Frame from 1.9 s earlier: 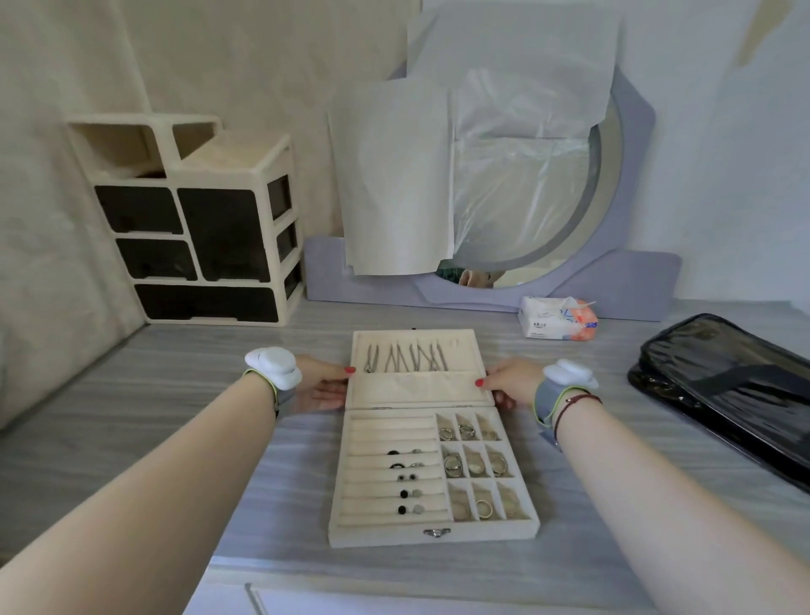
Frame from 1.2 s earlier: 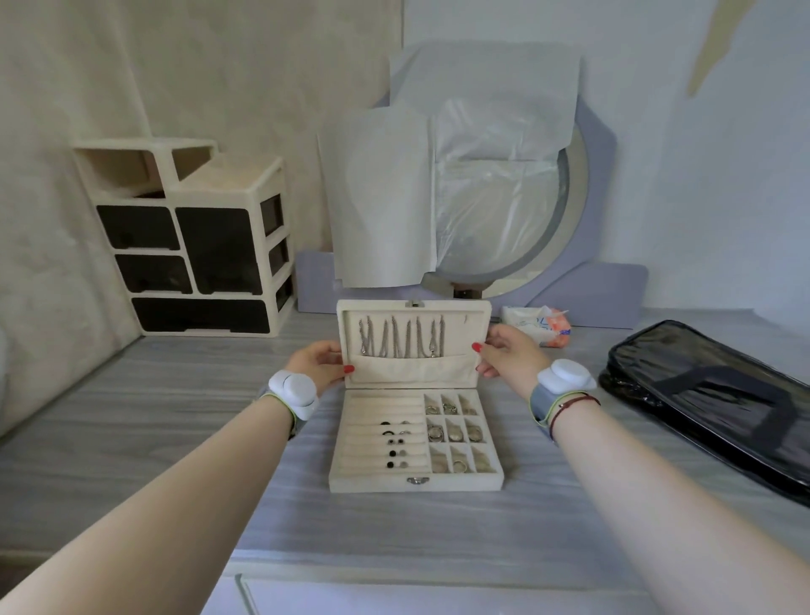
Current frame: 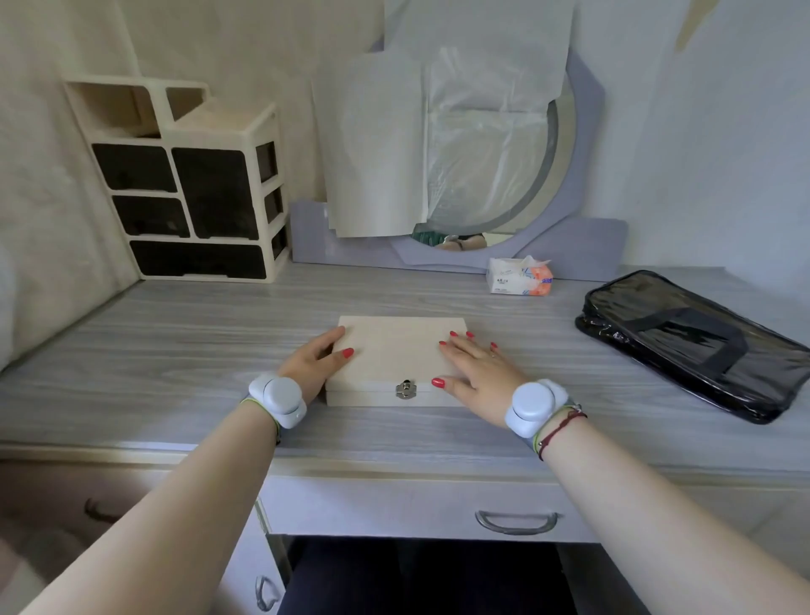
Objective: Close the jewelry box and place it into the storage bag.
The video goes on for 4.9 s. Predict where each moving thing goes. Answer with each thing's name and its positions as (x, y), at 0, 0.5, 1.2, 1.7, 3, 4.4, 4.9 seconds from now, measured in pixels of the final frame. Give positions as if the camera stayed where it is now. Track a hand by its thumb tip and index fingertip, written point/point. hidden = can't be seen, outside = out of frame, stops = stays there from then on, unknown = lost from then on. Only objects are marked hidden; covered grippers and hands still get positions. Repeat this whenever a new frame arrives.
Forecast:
cream jewelry box: (399, 359) (397, 355) (397, 352) (399, 352) (407, 358) (428, 341) (428, 341)
translucent black zippered storage bag: (691, 342) (691, 342) (691, 342) (691, 342) (691, 342) (679, 339) (654, 336)
left hand: (350, 347)/(343, 326) (348, 347)/(351, 332) (347, 348)/(351, 332) (348, 344)/(353, 328) (351, 351)/(343, 342) (571, 319)/(569, 319) (583, 307)/(573, 294)
right hand: (436, 377)/(440, 340) (405, 362)/(408, 336) (401, 399)/(404, 333) (400, 395)/(406, 331) (456, 378)/(453, 353) (728, 369)/(759, 355) (720, 377)/(740, 351)

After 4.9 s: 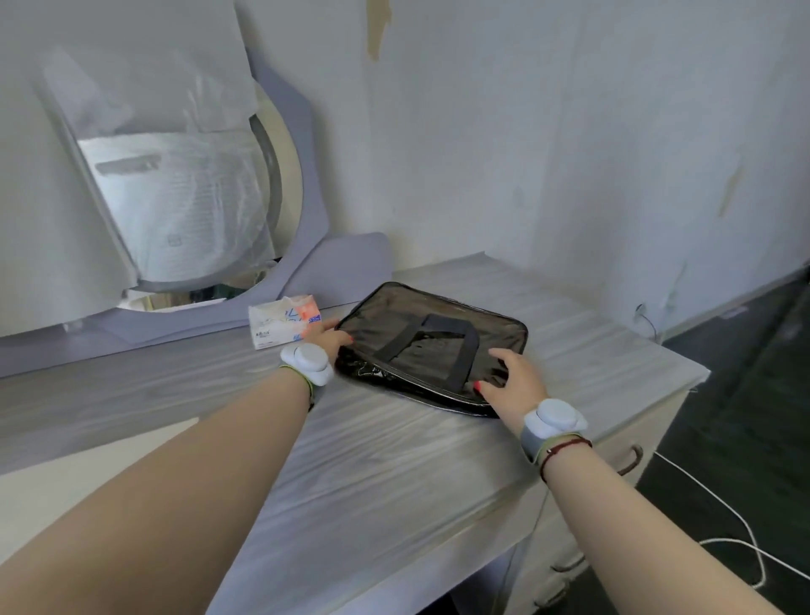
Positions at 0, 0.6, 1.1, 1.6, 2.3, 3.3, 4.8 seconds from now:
cream jewelry box: (63, 482) (63, 482) (63, 482) (28, 567) outside (77, 500) (193, 499)
translucent black zippered storage bag: (430, 346) (356, 380) (351, 402) (346, 407) (346, 407) (355, 382) (216, 466)
left hand: (351, 343)/(343, 328) (205, 397)/(214, 380) outside outside outside (80, 525)/(101, 495) (193, 465)/(197, 492)
right hand: (478, 382)/(489, 349) (412, 389)/(409, 357) (263, 458)/(251, 443) (151, 500)/(190, 510) (142, 454)/(139, 455) (369, 427)/(366, 400) (239, 398)/(253, 399)

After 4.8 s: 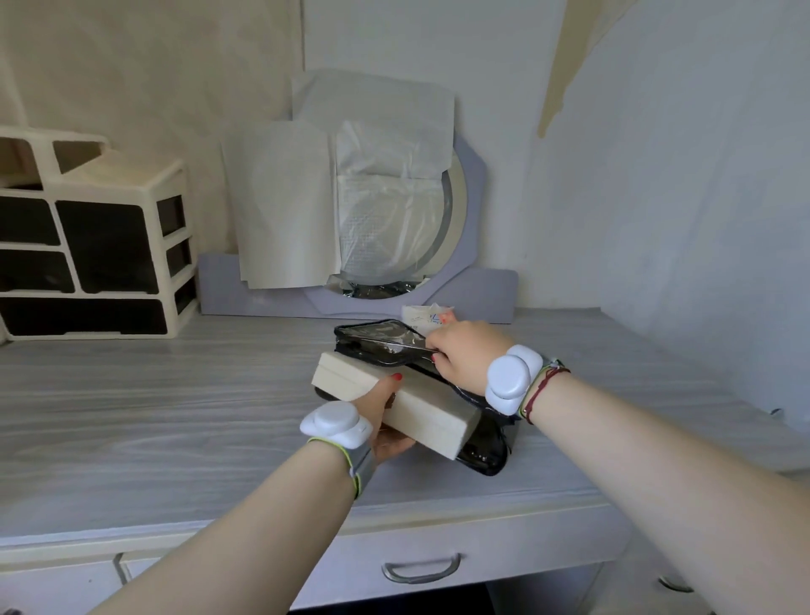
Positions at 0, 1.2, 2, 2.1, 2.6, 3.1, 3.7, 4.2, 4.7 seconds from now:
cream jewelry box: (399, 401) (420, 417) (415, 395) stops
translucent black zippered storage bag: (424, 380) (417, 400) stops
left hand: (407, 378)/(402, 397) (402, 447)/(403, 431) (317, 380)/(317, 396) (307, 389)/(320, 391) (335, 402)/(350, 398) (329, 397)/(340, 395) (315, 408)/(319, 408) (331, 439)/(334, 436) (349, 450)/(348, 450)
right hand: (438, 346)/(441, 352) (442, 377)/(432, 375) (421, 394)/(426, 393) (417, 378)/(418, 367) (412, 386)/(418, 361) (410, 386)/(416, 363) (400, 395)/(412, 364) stops

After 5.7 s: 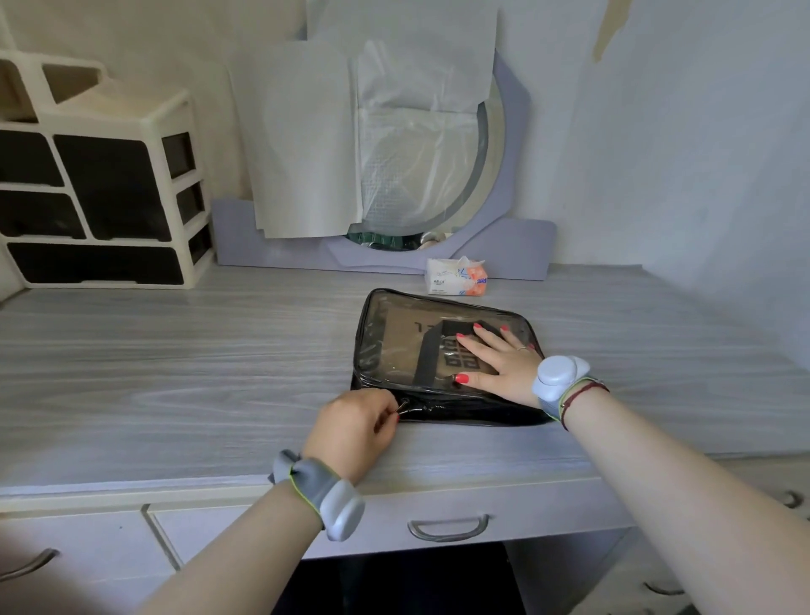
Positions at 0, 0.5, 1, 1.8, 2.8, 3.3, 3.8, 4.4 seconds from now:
cream jewelry box: (440, 355) (440, 355) (440, 355) (440, 355) (440, 355) (440, 355) (440, 355) (379, 332)
translucent black zippered storage bag: (449, 358) (448, 357) (454, 363) (460, 357) (444, 354) (437, 353) (422, 351) (379, 336)
left hand: (390, 419)/(392, 419) (487, 419)/(483, 421) (527, 413)/(523, 404) (484, 370)/(474, 370) (454, 375)/(446, 373) (436, 385)/(452, 379) (418, 338)/(410, 348) (296, 326)/(290, 302)
right hand: (458, 376)/(457, 336) (457, 373)/(458, 336) (474, 366)/(464, 336) (515, 400)/(533, 400) (576, 373)/(565, 371) (565, 375)/(558, 377) (528, 359)/(514, 360) (466, 351)/(464, 340)

